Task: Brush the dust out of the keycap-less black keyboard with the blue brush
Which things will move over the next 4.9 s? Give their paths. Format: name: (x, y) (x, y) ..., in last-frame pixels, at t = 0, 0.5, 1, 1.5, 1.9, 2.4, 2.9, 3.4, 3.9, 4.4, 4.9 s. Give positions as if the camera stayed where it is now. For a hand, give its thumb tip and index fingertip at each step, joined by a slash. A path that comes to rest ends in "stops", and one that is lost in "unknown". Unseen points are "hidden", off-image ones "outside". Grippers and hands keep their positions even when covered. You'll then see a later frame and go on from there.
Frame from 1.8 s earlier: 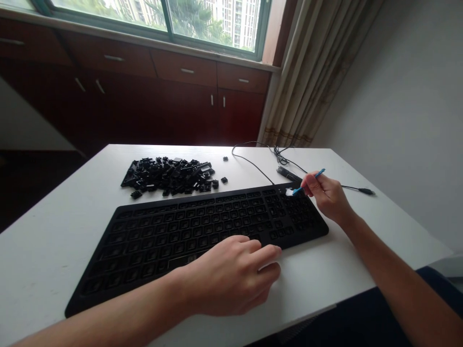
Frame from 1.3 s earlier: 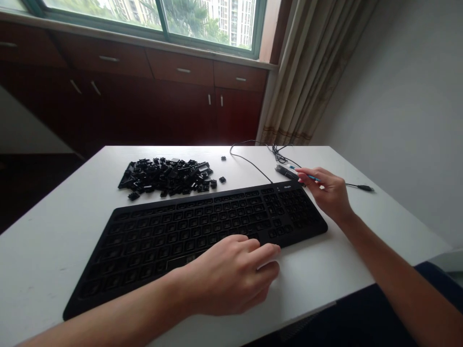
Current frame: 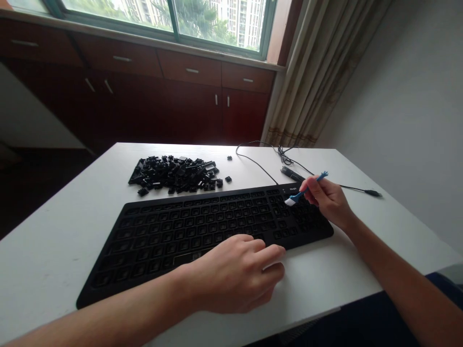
small blue brush with white bristles: (306, 190) (308, 191) (307, 187) (310, 182) (307, 186) (310, 189) (317, 190) (313, 184) (312, 188) (316, 172) (316, 173)
left hand: (272, 284)/(269, 277) (272, 283)/(269, 276) (272, 283)/(270, 275) (272, 282)/(269, 276) (272, 282)/(269, 276) (272, 278)/(279, 262) stops
right hand: (308, 181)/(300, 190) (309, 182)/(301, 191) (308, 182)/(301, 186) (310, 179)/(302, 179) (311, 182)/(301, 188) (314, 181)/(305, 193) (317, 179)/(312, 194) (312, 180)/(303, 186) (315, 175)/(308, 190) (318, 170)/(314, 170) (315, 172)/(313, 171)

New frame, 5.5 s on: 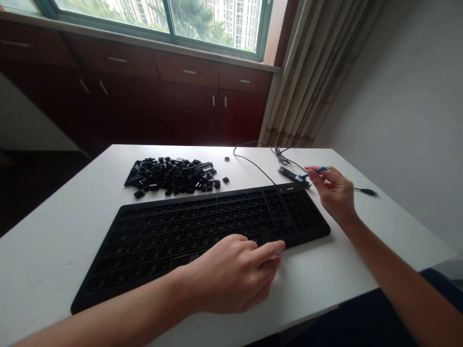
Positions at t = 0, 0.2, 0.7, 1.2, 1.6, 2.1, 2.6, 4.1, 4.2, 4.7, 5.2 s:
small blue brush with white bristles: (311, 174) (309, 176) (312, 175) (305, 181) (308, 178) (303, 186) (303, 187) (297, 186) (296, 187) (296, 191) (308, 181)
right hand: (309, 174)/(304, 169) (312, 171)/(305, 169) (321, 167)/(306, 170) (308, 176)/(298, 179) (306, 178)/(299, 174) (306, 180)/(298, 179) (306, 180)/(296, 181) (294, 190)/(289, 189) (293, 191)/(290, 190) (291, 193)/(291, 195) (305, 180)/(301, 187)

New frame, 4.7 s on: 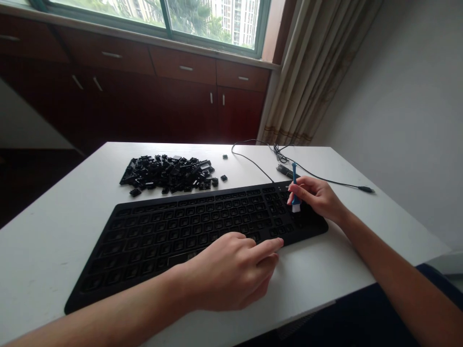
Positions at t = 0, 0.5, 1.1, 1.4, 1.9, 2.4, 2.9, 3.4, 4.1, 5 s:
small blue brush with white bristles: (295, 188) (308, 178) (314, 180) (302, 187) (311, 185) (317, 175) (315, 194) (315, 192) (311, 190) (313, 179)
right hand: (291, 190)/(291, 192) (304, 177)/(301, 184) (307, 182)/(301, 187) (300, 189)/(296, 193) (307, 182)/(304, 192) (314, 168)/(306, 180) (316, 178)/(319, 205) (318, 175)/(313, 199) (312, 174)/(310, 195) (312, 170)/(304, 172)

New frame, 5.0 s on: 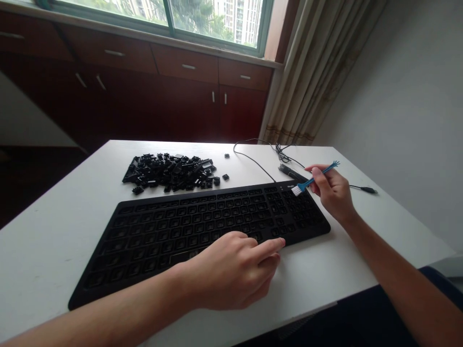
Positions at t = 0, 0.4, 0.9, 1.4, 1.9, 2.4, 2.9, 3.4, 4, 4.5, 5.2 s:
small blue brush with white bristles: (315, 179) (312, 178) (314, 176) (308, 181) (319, 176) (306, 188) (315, 185) (316, 181) (314, 186) (311, 186) (309, 186)
right hand: (314, 170)/(305, 172) (313, 168)/(304, 178) (317, 166)/(308, 179) (312, 167)/(307, 184) (319, 171)/(309, 180) (305, 187)/(303, 195) (314, 177)/(307, 190) (315, 175)/(307, 188) (316, 176)/(309, 192) (310, 178)/(306, 193) (307, 179)/(302, 189)

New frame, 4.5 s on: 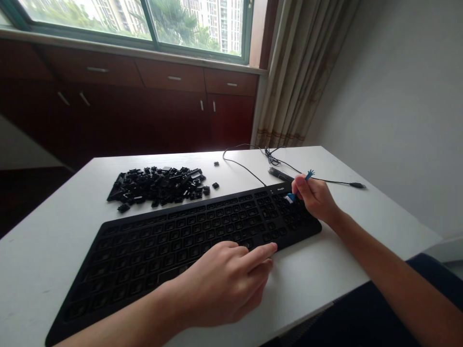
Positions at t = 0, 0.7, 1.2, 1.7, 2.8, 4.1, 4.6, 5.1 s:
small blue brush with white bristles: (300, 188) (298, 188) (302, 188) (303, 185) (308, 185) (312, 178) (313, 170) (301, 180)
right hand: (298, 180)/(296, 195) (295, 181)/(292, 192) (300, 179)/(295, 192) (298, 180)/(294, 191) (305, 174)/(302, 191) (308, 171)/(299, 181) (305, 170)/(300, 170) (300, 173)/(301, 184)

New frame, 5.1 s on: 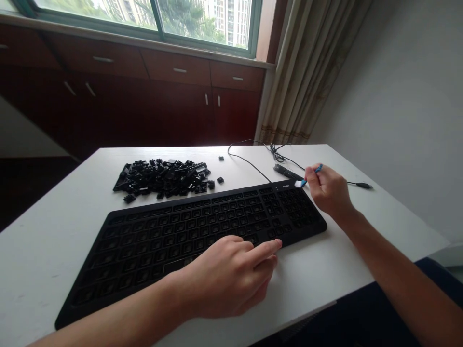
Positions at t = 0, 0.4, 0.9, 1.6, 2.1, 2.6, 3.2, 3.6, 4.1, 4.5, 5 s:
small blue brush with white bristles: (308, 177) (304, 176) (313, 179) (307, 179) (307, 183) (307, 185) (312, 192) (309, 192) (310, 197) (311, 196) (306, 186)
right hand: (307, 170)/(307, 181) (306, 171)/(303, 177) (311, 170)/(310, 183) (309, 173)/(306, 184) (309, 174)/(307, 187) (308, 175)/(309, 190) (304, 181)/(318, 197) (308, 180)/(310, 197) (305, 182)/(305, 200) (307, 181)/(306, 197) (305, 176)/(299, 187)

